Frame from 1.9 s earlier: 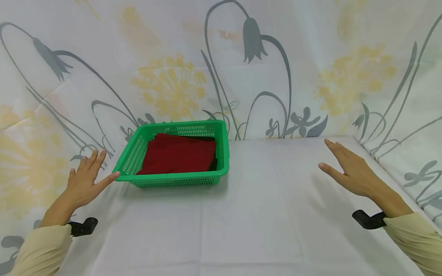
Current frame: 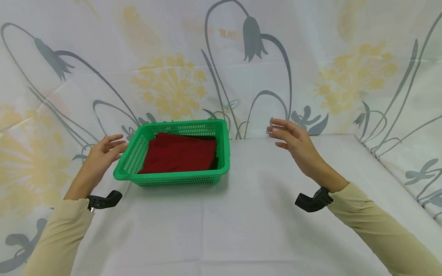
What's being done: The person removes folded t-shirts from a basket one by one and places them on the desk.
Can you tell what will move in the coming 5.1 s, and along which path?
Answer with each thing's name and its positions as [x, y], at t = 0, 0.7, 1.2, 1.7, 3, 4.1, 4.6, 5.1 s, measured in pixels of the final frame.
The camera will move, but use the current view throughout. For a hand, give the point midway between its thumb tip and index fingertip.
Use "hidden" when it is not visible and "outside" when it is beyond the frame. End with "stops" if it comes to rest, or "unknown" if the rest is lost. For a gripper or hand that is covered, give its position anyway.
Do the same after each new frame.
left hand: [128, 139] [135, 134] [143, 134] [149, 133] [157, 136] [155, 147] [154, 153] [156, 152]
right hand: [272, 126] [253, 126] [240, 126] [234, 123] [206, 139] [204, 147] stops

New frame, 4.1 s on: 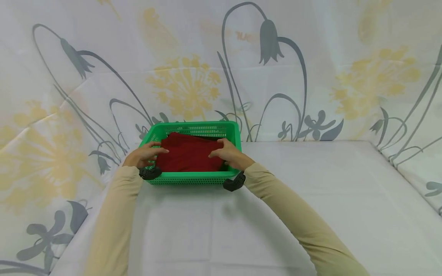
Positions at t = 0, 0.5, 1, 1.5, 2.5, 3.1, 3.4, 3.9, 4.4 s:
left hand: [167, 147] [166, 152] [168, 152] [168, 151] [169, 151] [172, 148] [172, 146] [169, 142] [169, 138]
right hand: [215, 148] [215, 150] [215, 148] [212, 146] [209, 150] [211, 148] [212, 145] [213, 140] [214, 134]

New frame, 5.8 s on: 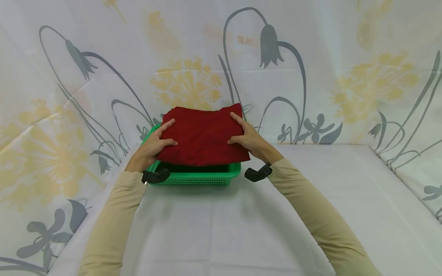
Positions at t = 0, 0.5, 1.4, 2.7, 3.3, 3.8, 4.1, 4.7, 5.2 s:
folded red t-shirt: [202, 137] [211, 136] [229, 137] [259, 145] [281, 148] [290, 151] [297, 153] [307, 157] [310, 160]
left hand: [179, 130] [185, 130] [201, 131] [228, 138] [247, 142] [259, 144] [266, 146] [276, 149] [281, 152]
right hand: [231, 127] [239, 126] [260, 128] [292, 138] [314, 140] [323, 142] [328, 144] [337, 146] [340, 148]

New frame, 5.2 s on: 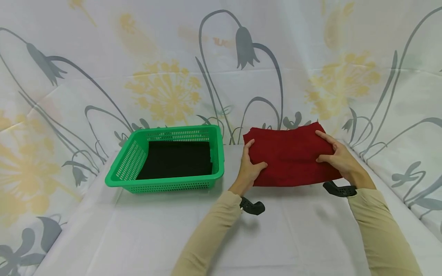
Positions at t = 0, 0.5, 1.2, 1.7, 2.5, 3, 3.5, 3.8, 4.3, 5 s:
folded red t-shirt: [290, 156] [291, 159] [286, 160] [282, 162] stops
left hand: [262, 151] [265, 152] [261, 156] [260, 159] [258, 163] [256, 163] [252, 162] [253, 163] [254, 168] [257, 170]
right hand: [316, 144] [314, 146] [307, 148] [306, 152] [309, 160] [311, 157] [315, 156] [314, 157] [310, 156] [300, 153]

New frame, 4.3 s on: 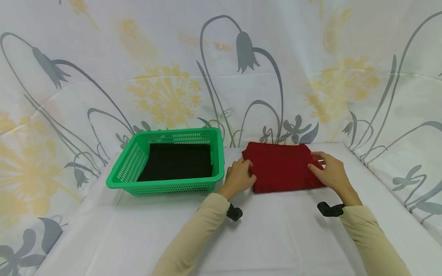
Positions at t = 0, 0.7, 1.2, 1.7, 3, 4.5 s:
left hand: [254, 170] [257, 172] [253, 167] [231, 163] [183, 147] [159, 135]
right hand: [311, 159] [299, 156] [287, 152] [271, 150] [222, 141] [199, 139]

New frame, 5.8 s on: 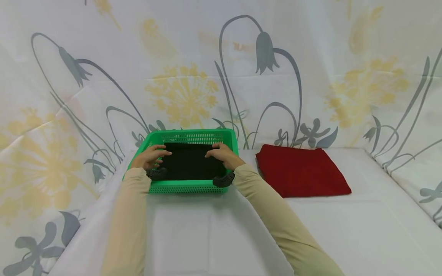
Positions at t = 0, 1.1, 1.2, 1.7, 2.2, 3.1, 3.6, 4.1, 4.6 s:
right hand: [211, 150] [212, 154] [212, 155] [210, 154] [210, 155] [209, 151] [209, 149] [212, 145] [216, 140]

